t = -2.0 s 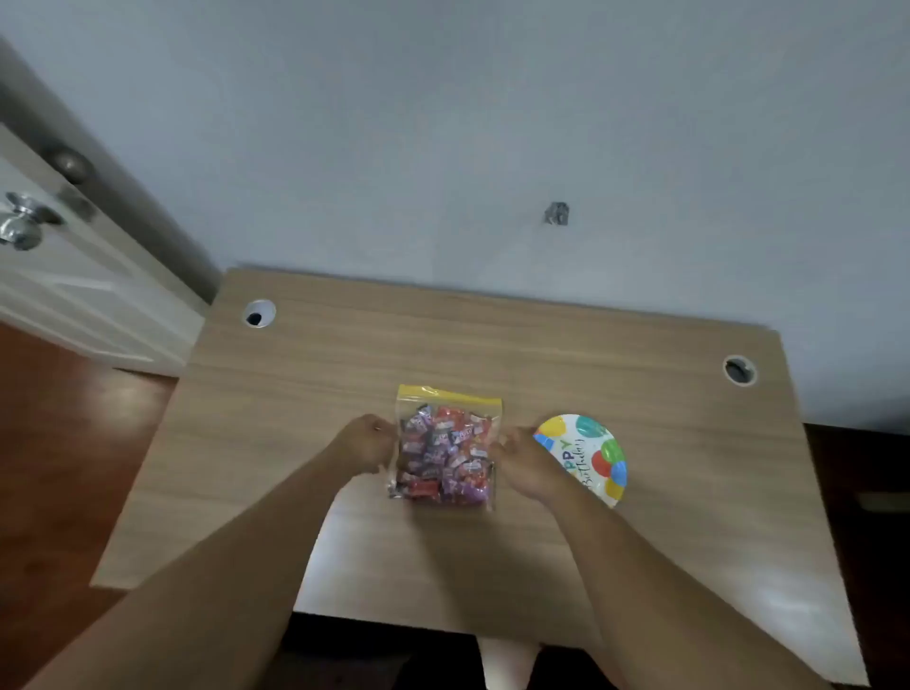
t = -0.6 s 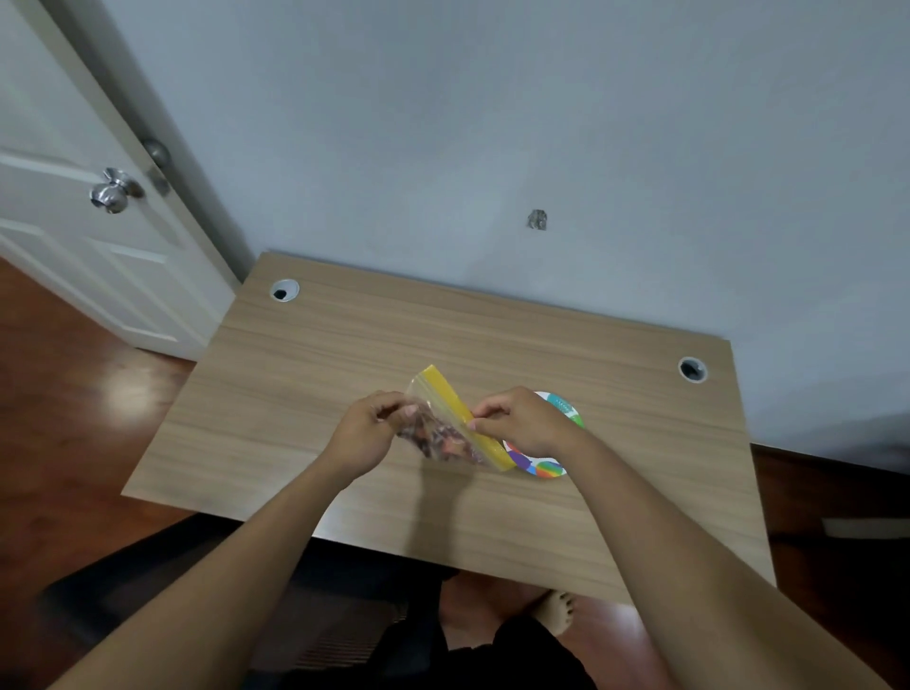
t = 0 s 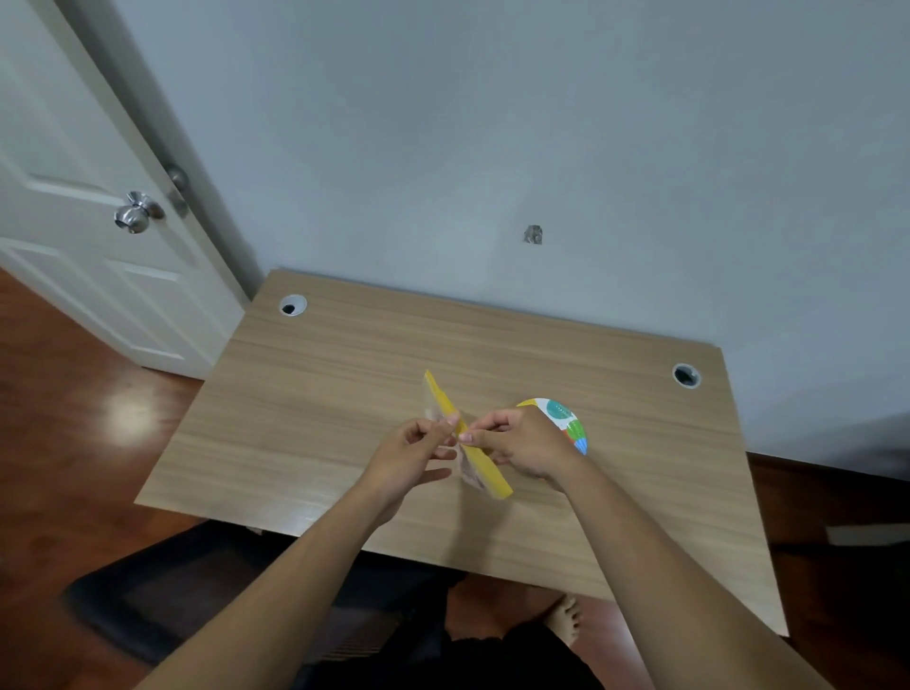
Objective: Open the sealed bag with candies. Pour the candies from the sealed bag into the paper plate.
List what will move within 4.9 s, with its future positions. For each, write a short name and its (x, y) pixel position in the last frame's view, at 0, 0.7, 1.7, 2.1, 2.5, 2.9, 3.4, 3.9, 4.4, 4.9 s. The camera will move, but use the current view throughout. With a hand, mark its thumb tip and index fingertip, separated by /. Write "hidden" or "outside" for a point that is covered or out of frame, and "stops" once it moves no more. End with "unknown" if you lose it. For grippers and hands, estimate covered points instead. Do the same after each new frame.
clear zip bag of candies with yellow seal: (464, 444) (465, 442) (508, 444) (539, 444) (558, 441) (558, 470) (557, 488) stops
left hand: (456, 418)/(448, 438) (444, 432)/(459, 444) (431, 451)/(432, 417) (530, 466)/(535, 426) (534, 439)/(550, 434) (562, 440)/(552, 438) (562, 465)/(556, 474) (557, 474)/(544, 487) (558, 475)/(540, 492) (555, 476)/(544, 497)
right hand: (462, 441)/(469, 439) (477, 427)/(472, 434) (536, 403)/(540, 407) (579, 399)/(573, 409) (612, 405)/(558, 428) (569, 459)/(564, 462) (571, 478)/(569, 490) (572, 481)/(575, 497) stops

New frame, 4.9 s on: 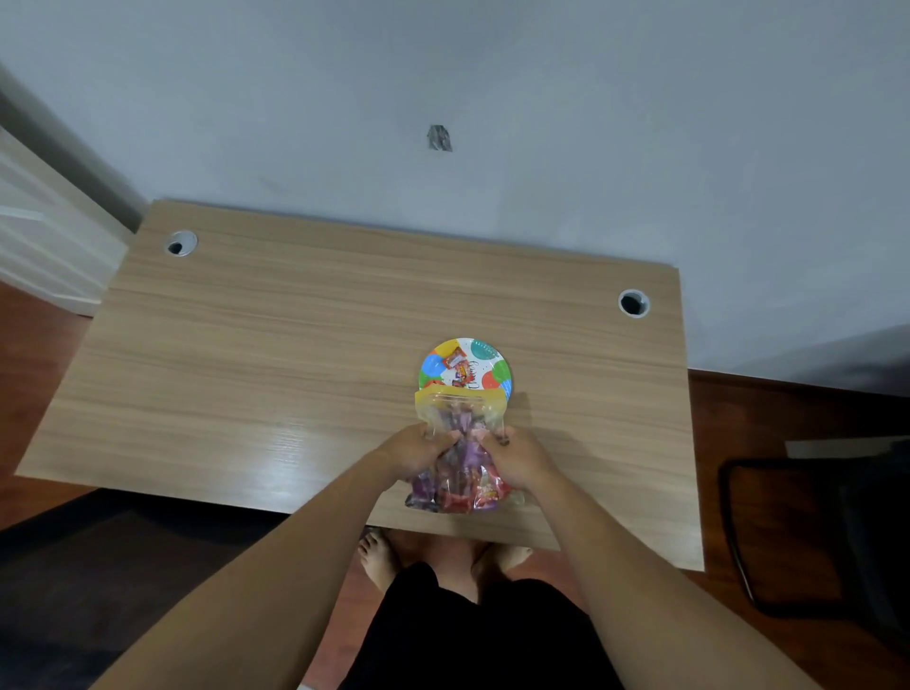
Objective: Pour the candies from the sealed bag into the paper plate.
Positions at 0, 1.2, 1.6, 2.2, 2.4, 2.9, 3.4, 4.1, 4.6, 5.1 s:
left hand: (456, 431)/(448, 452) (461, 437)/(450, 455) (461, 449)/(451, 462) (466, 454)/(454, 463) (462, 449)/(453, 459) (461, 439)/(453, 444) (460, 434)/(458, 436) (456, 432)/(454, 433) (451, 427)/(452, 426) (449, 427)/(449, 428)
right hand: (481, 433)/(484, 451) (483, 440)/(484, 449) (486, 447)/(489, 458) (486, 448)/(494, 464) (486, 444)/(494, 457) (487, 434)/(490, 442) (486, 432)/(489, 443) (483, 430)/(482, 435) (479, 425)/(478, 432) (479, 426)/(482, 440)

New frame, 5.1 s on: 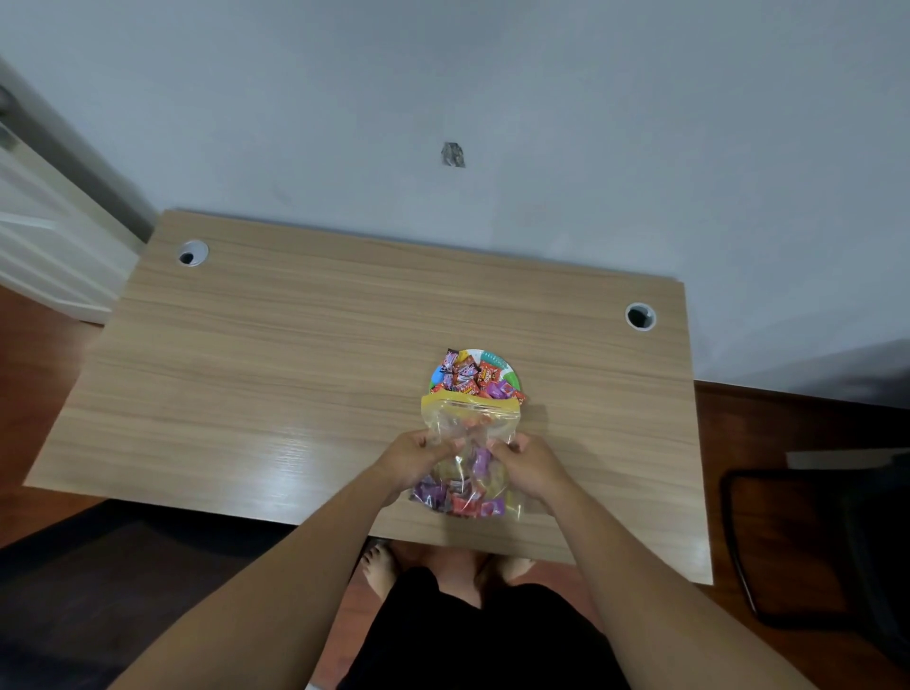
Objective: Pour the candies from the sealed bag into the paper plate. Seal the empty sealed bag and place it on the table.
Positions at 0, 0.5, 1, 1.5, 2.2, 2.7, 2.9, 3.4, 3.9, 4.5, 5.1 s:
clear zip bag of candies with yellow seal: (468, 455) (469, 434) (412, 394) (327, 363) (283, 362) (280, 368) (278, 376) (279, 376) (285, 382) (281, 367) (262, 365)
left hand: (463, 439)/(462, 441) (435, 420)/(442, 419) (336, 395)/(332, 389) (234, 365)/(234, 354) (183, 337)/(182, 341) (193, 343)/(201, 347) (189, 350)/(195, 347) (186, 355)/(193, 353) (197, 357)/(201, 364) (168, 336)/(176, 349) (131, 332)/(142, 346)
right hand: (492, 439)/(494, 452) (490, 433)/(489, 432) (437, 405)/(427, 414) (331, 379)/(342, 374) (259, 380)/(284, 362) (206, 353)/(240, 354) (203, 354)/(234, 358) (197, 365)/(218, 362) (195, 370)/(224, 373) (199, 365)/(230, 371) (243, 378)/(276, 381)

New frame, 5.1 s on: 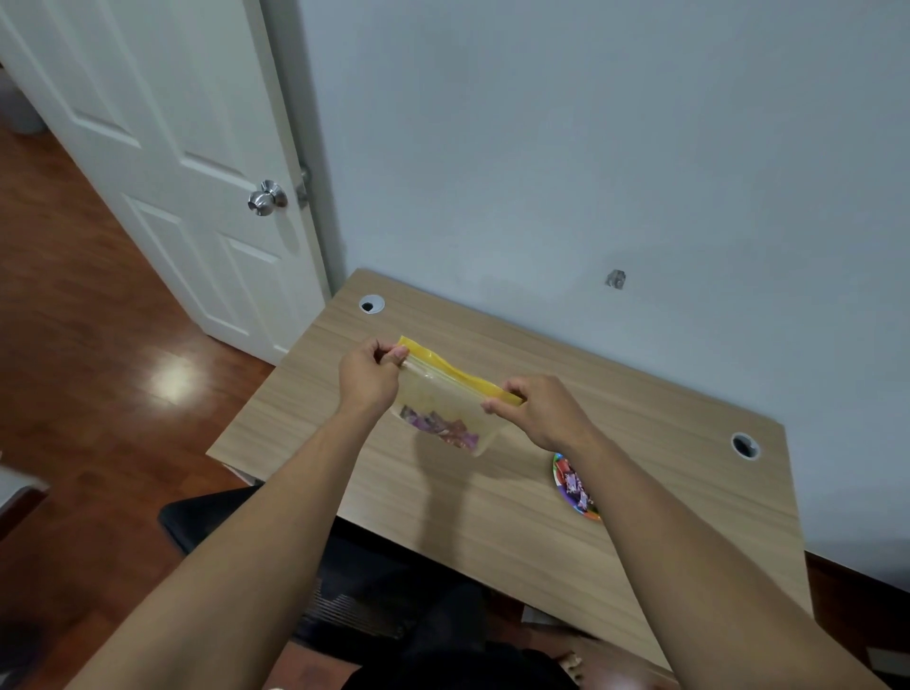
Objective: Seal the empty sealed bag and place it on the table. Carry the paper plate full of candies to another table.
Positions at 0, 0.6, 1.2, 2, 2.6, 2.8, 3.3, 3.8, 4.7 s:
clear zip bag of candies with yellow seal: (448, 400) (455, 419) (459, 447) (449, 445) (463, 430) stops
colorful birthday paper plate: (590, 479) (590, 479) (590, 479) (590, 479) (590, 479) (590, 479) (590, 482) (594, 485) (669, 554)
left hand: (399, 348)/(398, 360) (402, 369)/(403, 379) (411, 403)/(410, 412) (423, 410)/(416, 397) (546, 433)/(546, 432) (562, 431)/(555, 432) (565, 444)/(563, 448) (567, 452)/(563, 458) (641, 500)/(638, 507)
right hand: (484, 400)/(498, 409) (494, 418)/(516, 433) (509, 452)/(525, 463) (572, 461)/(565, 456) (656, 506)/(648, 512) (643, 508)/(633, 514) (626, 497)/(631, 501) (637, 502)/(640, 505) (738, 596)/(733, 600)

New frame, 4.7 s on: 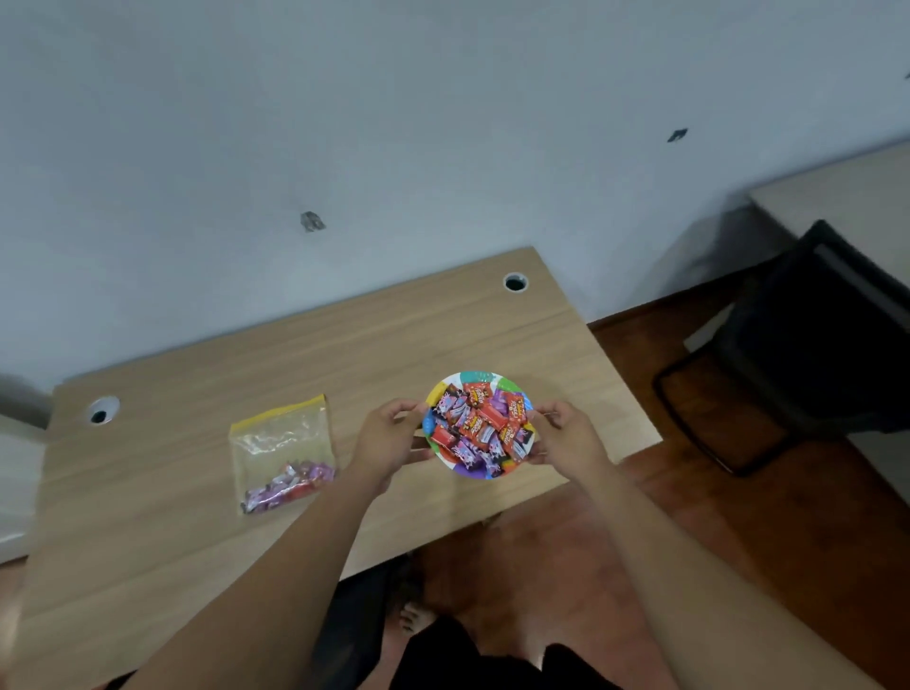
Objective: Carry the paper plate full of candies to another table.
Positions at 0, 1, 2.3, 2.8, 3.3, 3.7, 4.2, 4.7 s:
colorful birthday paper plate: (478, 425) outside outside outside outside outside outside outside
left hand: (426, 406)/(430, 412) (866, 535)/(856, 536) outside outside outside outside outside outside
right hand: (532, 415)/(534, 420) outside outside outside outside outside outside outside

